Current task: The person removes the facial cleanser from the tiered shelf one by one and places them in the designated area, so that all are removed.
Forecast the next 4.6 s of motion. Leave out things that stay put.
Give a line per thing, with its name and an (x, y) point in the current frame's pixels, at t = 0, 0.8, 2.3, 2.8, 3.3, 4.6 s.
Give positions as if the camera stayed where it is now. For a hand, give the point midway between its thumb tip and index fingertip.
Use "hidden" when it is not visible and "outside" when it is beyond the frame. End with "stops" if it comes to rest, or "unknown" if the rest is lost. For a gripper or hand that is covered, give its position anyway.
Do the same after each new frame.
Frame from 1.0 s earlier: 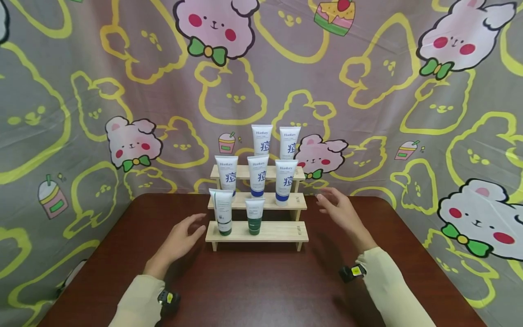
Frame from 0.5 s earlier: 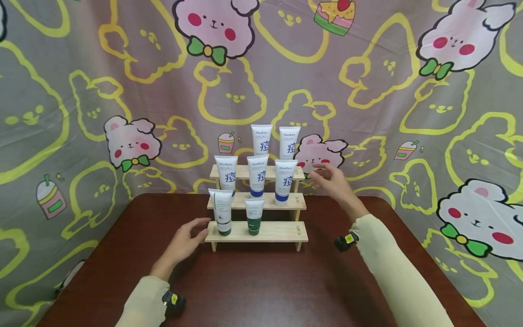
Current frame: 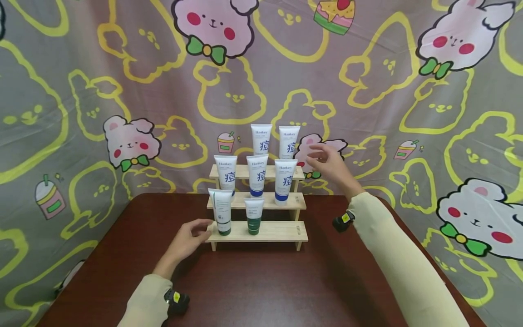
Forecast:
white and blue cleanser tube: (288, 146) (288, 146) (289, 146) (293, 145) (302, 139) (324, 161)
right hand: (307, 152) (301, 141) (291, 147) (296, 146) (303, 140) (326, 156)

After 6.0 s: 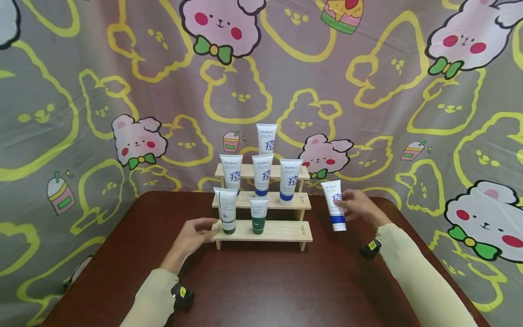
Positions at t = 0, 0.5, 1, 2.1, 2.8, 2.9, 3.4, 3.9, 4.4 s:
white and blue cleanser tube: (335, 205) (337, 216) (336, 221) (336, 227) stops
right hand: (337, 201) (339, 212) (339, 217) (338, 221) (341, 223) (341, 223) (342, 224) (343, 219) (337, 202)

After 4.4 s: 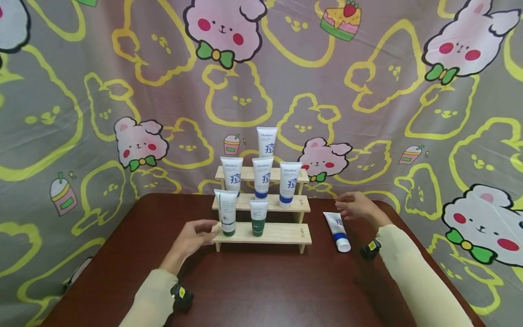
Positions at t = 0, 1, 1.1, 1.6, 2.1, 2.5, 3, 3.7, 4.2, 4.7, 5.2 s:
white and blue cleanser tube: (267, 147) (267, 147) (267, 147) (267, 147) (267, 147) (267, 147) (267, 147) (268, 147) (278, 128) (285, 122) (308, 126)
right hand: (336, 204) (322, 159) (320, 156) (302, 145) (282, 135) (275, 132) (271, 140) (270, 141) (280, 120) (288, 110) (309, 113)

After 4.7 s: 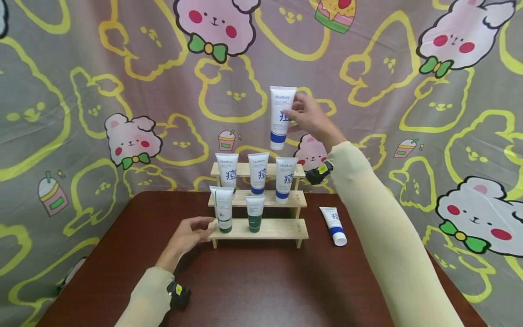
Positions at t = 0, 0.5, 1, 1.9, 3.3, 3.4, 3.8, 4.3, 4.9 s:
white and blue cleanser tube: (280, 117) (303, 121) (318, 141) (343, 186) (354, 222) stops
right hand: (283, 105) (304, 108) (320, 130) (344, 176) (356, 214) stops

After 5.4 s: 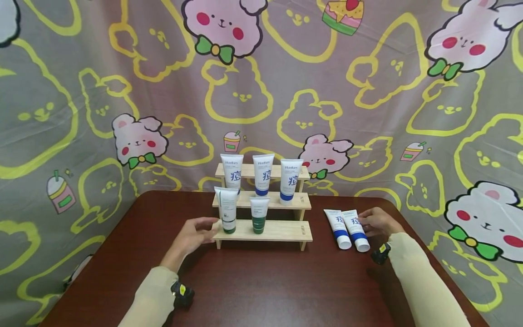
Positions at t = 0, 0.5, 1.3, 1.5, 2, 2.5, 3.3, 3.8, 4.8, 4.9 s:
white and blue cleanser tube: (289, 181) (289, 181) (289, 181) (289, 181) (289, 181) (289, 181) (290, 180) (292, 180) (307, 182) (310, 182)
right hand: (359, 220) (360, 220) (334, 193) (325, 188) (303, 183) (293, 183) (289, 185) (291, 186) (307, 186) (310, 186)

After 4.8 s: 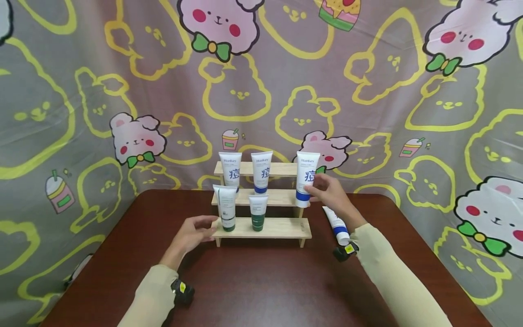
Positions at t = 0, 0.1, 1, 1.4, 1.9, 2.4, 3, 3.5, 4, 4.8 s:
white and blue cleanser tube: (306, 179) (309, 179) (336, 183) (345, 187) (358, 195) (367, 203) (373, 211) (375, 220) (373, 224) (374, 226)
right hand: (306, 183) (309, 184) (336, 188) (346, 191) (359, 198) (371, 207) (379, 212) (382, 219) (379, 223) (380, 224)

